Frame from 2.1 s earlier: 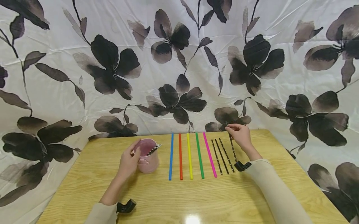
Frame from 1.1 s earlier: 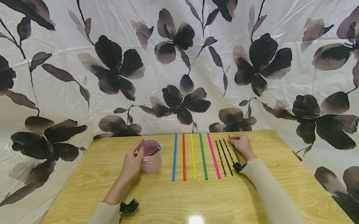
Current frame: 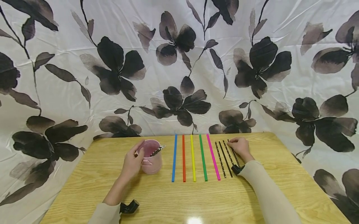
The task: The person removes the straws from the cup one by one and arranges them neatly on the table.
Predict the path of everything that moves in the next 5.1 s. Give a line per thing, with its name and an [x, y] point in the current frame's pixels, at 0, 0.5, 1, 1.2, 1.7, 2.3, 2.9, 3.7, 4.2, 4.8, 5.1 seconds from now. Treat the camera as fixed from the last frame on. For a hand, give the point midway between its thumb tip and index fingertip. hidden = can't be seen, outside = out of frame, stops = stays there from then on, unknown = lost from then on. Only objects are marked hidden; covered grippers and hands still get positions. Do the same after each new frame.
black straw with fine gold speckles: hidden hidden hidden hidden hidden hidden hidden hidden [155, 152] [183, 138] [206, 143]
right hand: [222, 141] [223, 142] [222, 142] [223, 142] [219, 137] [186, 137] [165, 146] [155, 149] [159, 146] [183, 133] [202, 130]

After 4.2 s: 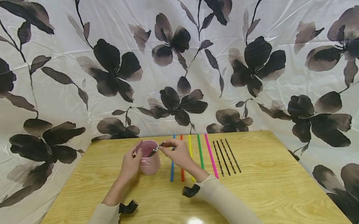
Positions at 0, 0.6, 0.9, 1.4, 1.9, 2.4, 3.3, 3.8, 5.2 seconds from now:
black straw with fine gold speckles: [153, 152] [179, 137] [202, 141] [227, 144] [236, 146] [238, 152] [237, 153] stops
right hand: [156, 146] [179, 132] [197, 129] [217, 127] [224, 128] [226, 134] [226, 141] stops

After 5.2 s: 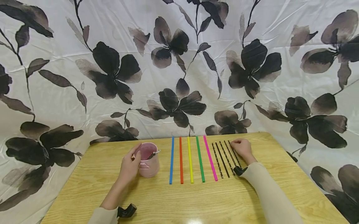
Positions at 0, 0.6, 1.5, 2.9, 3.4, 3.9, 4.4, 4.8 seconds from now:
black straw with tiny dots: hidden hidden hidden [166, 149] [202, 149] [221, 171] [234, 200] [236, 203]
right hand: [225, 141] [194, 138] [154, 151] [163, 146] [192, 138] [208, 149] [215, 175] [220, 183]

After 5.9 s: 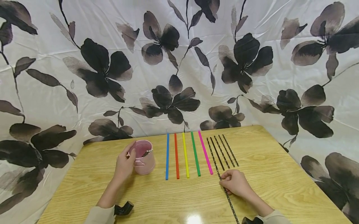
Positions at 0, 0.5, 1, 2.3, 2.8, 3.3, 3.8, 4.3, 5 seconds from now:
black and white striped straw: hidden hidden hidden hidden hidden hidden [147, 152] [167, 140] [210, 156]
right hand: [214, 180] [214, 179] [215, 177] [151, 149] [145, 151] [142, 153] [144, 149] [164, 133] [205, 136]

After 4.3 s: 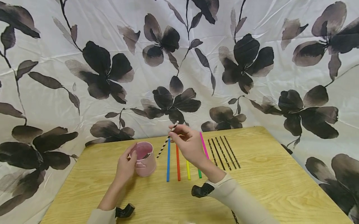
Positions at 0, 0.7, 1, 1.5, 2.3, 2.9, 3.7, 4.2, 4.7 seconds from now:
black and white striped straw: [167, 140] [210, 157] [222, 168] [234, 186] [236, 198] stops
right hand: [165, 133] [205, 137] [213, 145] [220, 163] [223, 180] [223, 182] [223, 181] [220, 171] [187, 157]

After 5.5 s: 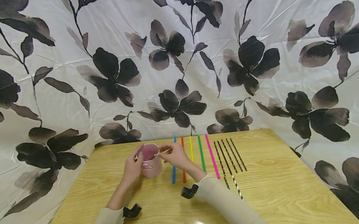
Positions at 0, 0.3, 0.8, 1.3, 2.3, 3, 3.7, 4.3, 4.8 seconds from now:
black straw with bold white markings: hidden hidden hidden [150, 153] [186, 136] [229, 152] [249, 178] [252, 196] [253, 200]
right hand: [154, 152] [148, 154] [146, 158] [147, 149] [180, 124] [222, 133] [236, 155] [235, 174] [235, 179]

